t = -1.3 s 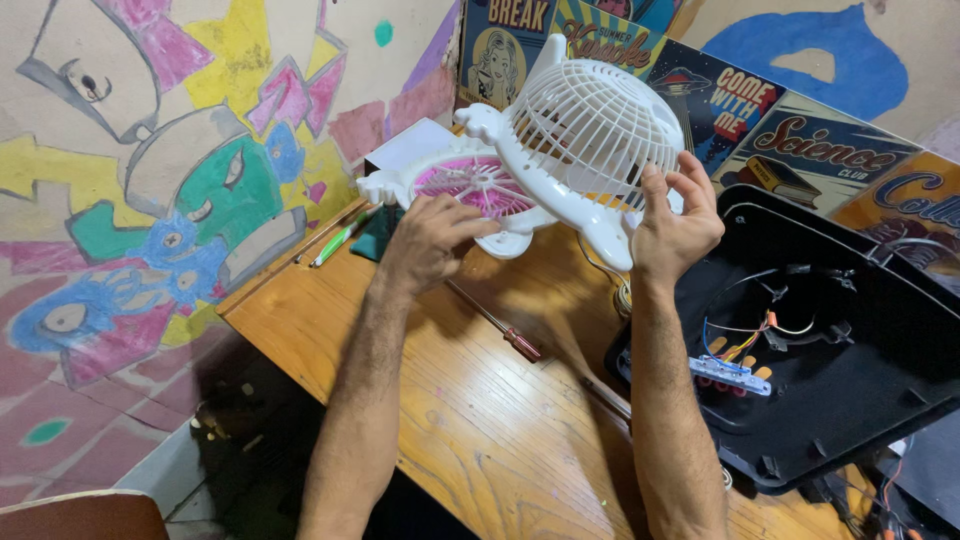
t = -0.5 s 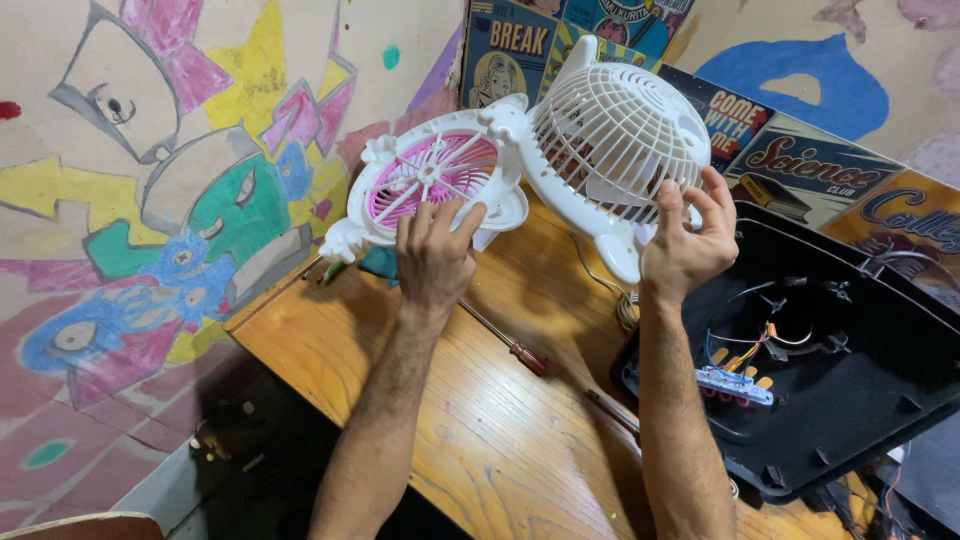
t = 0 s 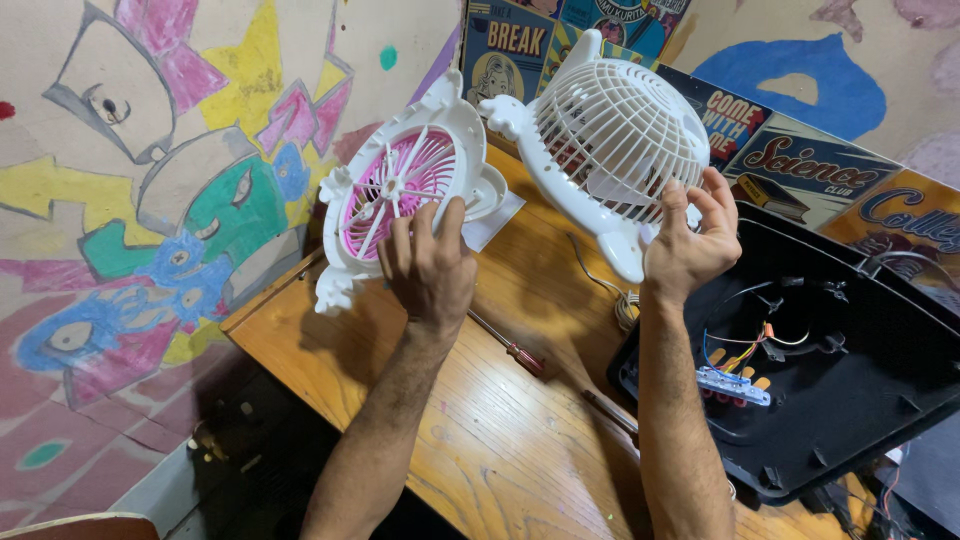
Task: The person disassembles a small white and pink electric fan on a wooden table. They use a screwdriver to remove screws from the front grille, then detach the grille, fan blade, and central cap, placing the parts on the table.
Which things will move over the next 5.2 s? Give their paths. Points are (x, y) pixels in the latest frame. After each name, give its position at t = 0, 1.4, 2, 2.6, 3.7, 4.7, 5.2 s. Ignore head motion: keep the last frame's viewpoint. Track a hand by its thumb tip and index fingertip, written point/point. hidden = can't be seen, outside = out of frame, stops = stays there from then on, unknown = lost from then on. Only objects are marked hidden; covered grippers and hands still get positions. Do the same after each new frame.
white and pink fan front grille: (402, 189) (448, 168) (459, 168) (477, 171) (590, 209) (605, 249) (559, 226)
white domed fan rear grille: (617, 145) (567, 202) (563, 211) (543, 275) (577, 367) stops
white round central cap: hidden hidden hidden hidden hidden (613, 256) (560, 232)
left hand: (433, 231)/(453, 201) (490, 230)/(500, 211) (497, 236)/(508, 215) (520, 246)/(524, 226) (558, 301)/(575, 291) (483, 251)/(470, 227) (451, 246)/(442, 222)
right hand: (671, 183)/(675, 191) (568, 222)/(580, 225) (560, 235)/(569, 225) (554, 246)/(572, 232) (665, 330)/(700, 272) (689, 376)/(751, 319) (589, 419)/(592, 400)

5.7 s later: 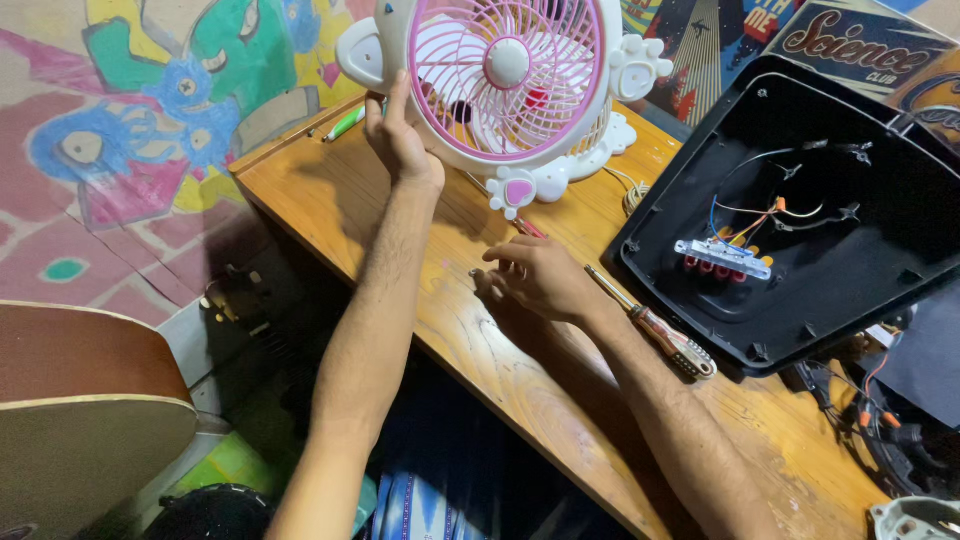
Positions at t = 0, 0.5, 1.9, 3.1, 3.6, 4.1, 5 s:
white and pink fan front grille: (507, 63) (503, 63) (590, 37) (516, 79) (536, 91) (552, 109) (556, 123)
white round central cap: (507, 63) (504, 63) (549, 64) hidden hidden hidden hidden
left hand: (399, 78)/(394, 67) (399, 86)/(395, 70) (470, 109)/(474, 91) (429, 133)/(459, 92) (432, 169)/(469, 123) (439, 179)/(481, 138) (437, 181)/(482, 146)
right hand: (491, 279)/(489, 260) (483, 267)/(482, 259) (594, 157)/(606, 150) (520, 221)/(517, 205) (586, 161)/(588, 148) (583, 161)/(609, 134) (588, 149)/(604, 134)

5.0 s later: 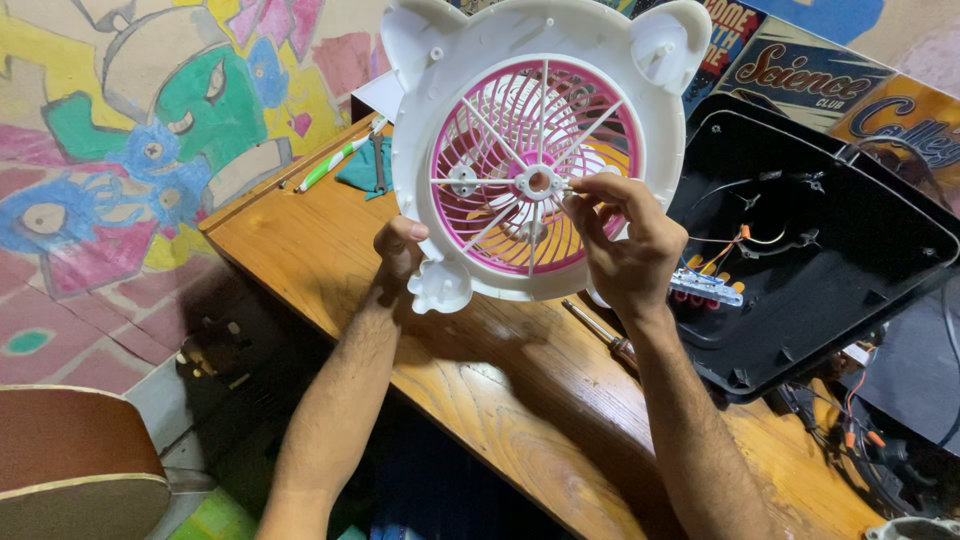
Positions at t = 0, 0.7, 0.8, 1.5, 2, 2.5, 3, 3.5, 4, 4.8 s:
white and pink fan front grille: (537, 168) (549, 178) (552, 180) (555, 181) (462, 119) (467, 121) (475, 123) (499, 123) (552, 93) (627, 88)
left hand: (421, 230)/(465, 192) (439, 229)/(487, 195) (441, 230)/(489, 198) (445, 221)/(492, 195) (403, 180)/(409, 142) (411, 185)/(409, 156) (417, 189)/(414, 149) (431, 179)/(449, 158) (526, 140)/(495, 81) (619, 133)/(619, 76)
right hand: (570, 198)/(585, 184) (566, 197)/(580, 186) (564, 197)/(577, 185) (575, 195)/(586, 173) (550, 231)/(549, 215) (527, 268)/(531, 255) (531, 268)/(534, 255) (553, 226)/(550, 186) (604, 192)/(617, 162) (715, 155)/(695, 149)

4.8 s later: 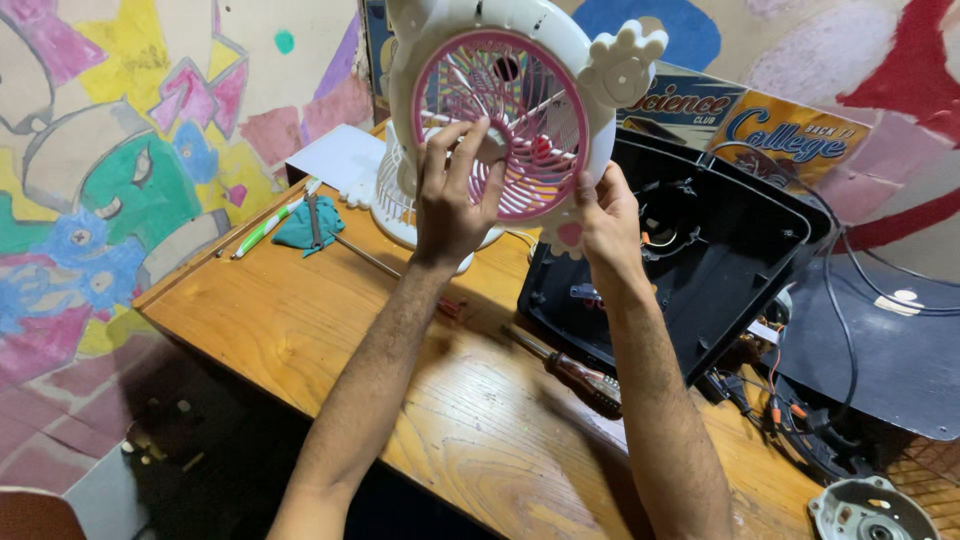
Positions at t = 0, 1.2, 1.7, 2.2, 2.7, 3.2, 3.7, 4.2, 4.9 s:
white and pink fan front grille: (501, 129) (557, 126) (553, 126) (537, 127) (535, 134) (540, 125) (538, 125) (546, 121) (538, 123)
white round central cap: (489, 144) (547, 132) (548, 131) (524, 140) (526, 145) (522, 137) (518, 134) (526, 132) (517, 139)
left hand: (498, 166)/(483, 121) (582, 137)/(524, 135) (552, 158)/(558, 118) (555, 149)/(495, 137) (510, 163)/(540, 131) (551, 146)/(509, 129) (545, 138)/(511, 103) (509, 154)/(541, 122) (541, 144)/(489, 154)
right hand: (582, 174)/(570, 171) (650, 159)/(629, 153) (643, 156)/(623, 150) (628, 157)/(613, 147) (625, 160)/(610, 149) (629, 157)/(614, 151) (624, 155)/(609, 152) (629, 155)/(618, 144) (624, 153)/(613, 145)

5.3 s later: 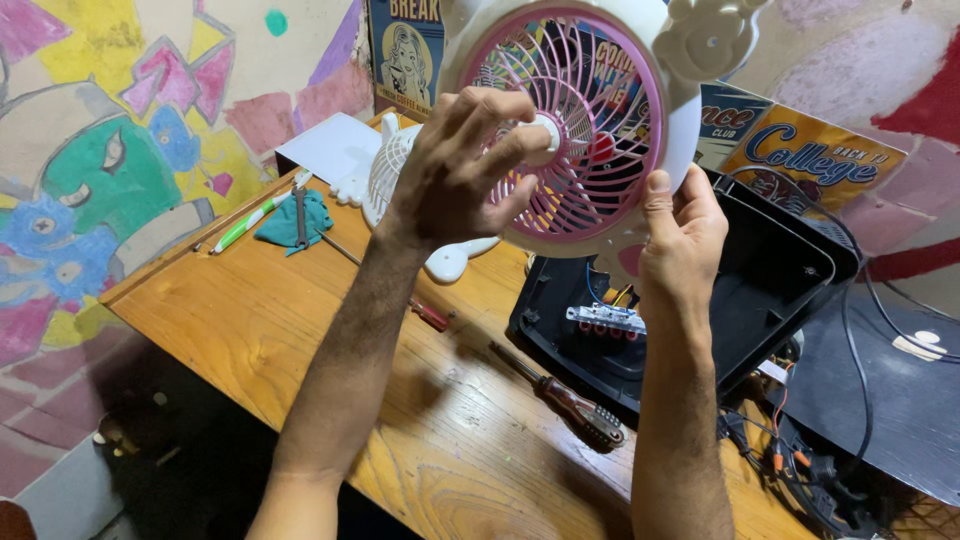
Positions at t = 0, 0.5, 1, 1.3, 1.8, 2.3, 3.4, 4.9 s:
white and pink fan front grille: (562, 126) (558, 130) (551, 134) (560, 128) (564, 120) (563, 123) (470, 161) (371, 146)
white round central cap: (540, 138) (541, 143) (525, 147) (531, 144) (534, 135) (507, 123) (276, 263) hidden
left hand: (531, 177)/(534, 142) (538, 168)/(544, 123) (564, 159)/(503, 147) (561, 178)/(496, 151) (555, 164)/(512, 103) (523, 138)/(499, 99) (280, 276)/(273, 247) (241, 249)/(242, 228)
right hand: (658, 171)/(645, 154) (656, 174)/(643, 162) (644, 176)/(636, 165) (653, 170)/(644, 164) (662, 170)/(651, 157) (661, 169)/(646, 161) (568, 194)/(557, 178) (467, 173)/(462, 164)

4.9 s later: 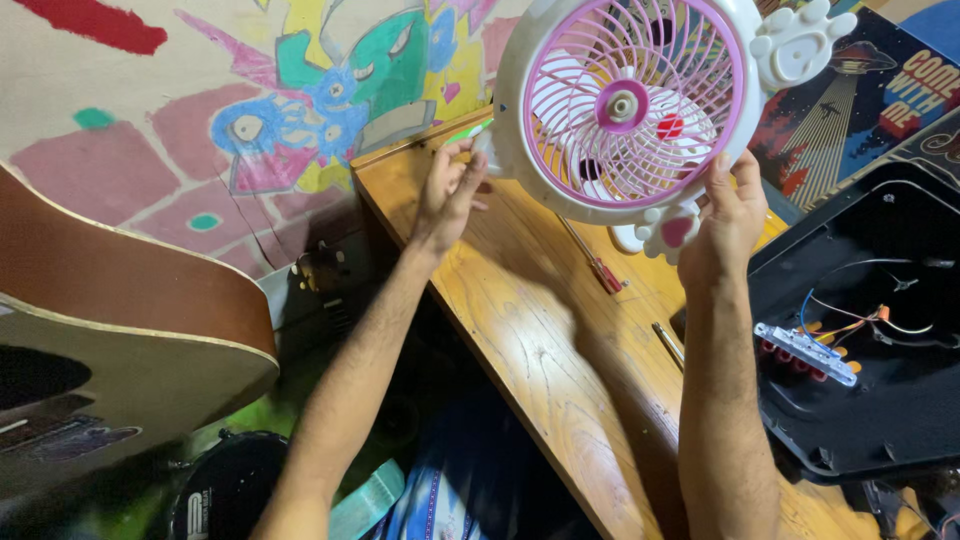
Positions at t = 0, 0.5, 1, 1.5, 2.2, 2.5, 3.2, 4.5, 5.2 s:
white and pink fan front grille: (630, 99) (591, 100) (527, 101) (541, 117) (528, 102) (550, 93) (579, 100) (577, 81) (567, 90)
long red-handled screwdriver: (586, 252) (586, 252) (586, 252) (585, 238) (727, 203) (692, 188) (696, 192) (707, 180) (692, 188)
left hand: (479, 161)/(472, 142) (523, 157)/(507, 137) (472, 142)/(443, 127) (486, 150)/(448, 127) (482, 128)/(442, 111) (504, 118)/(462, 99) (533, 122)/(489, 97) (543, 109)/(498, 80) (509, 107)/(467, 79)
right hand: (723, 156)/(717, 144) (676, 167)/(671, 146) (590, 233)/(601, 213) (588, 248)/(596, 246) (769, 245)/(759, 222) (729, 228)/(719, 206) (729, 230)/(719, 209) (730, 219)/(726, 200) (722, 227)/(721, 208)

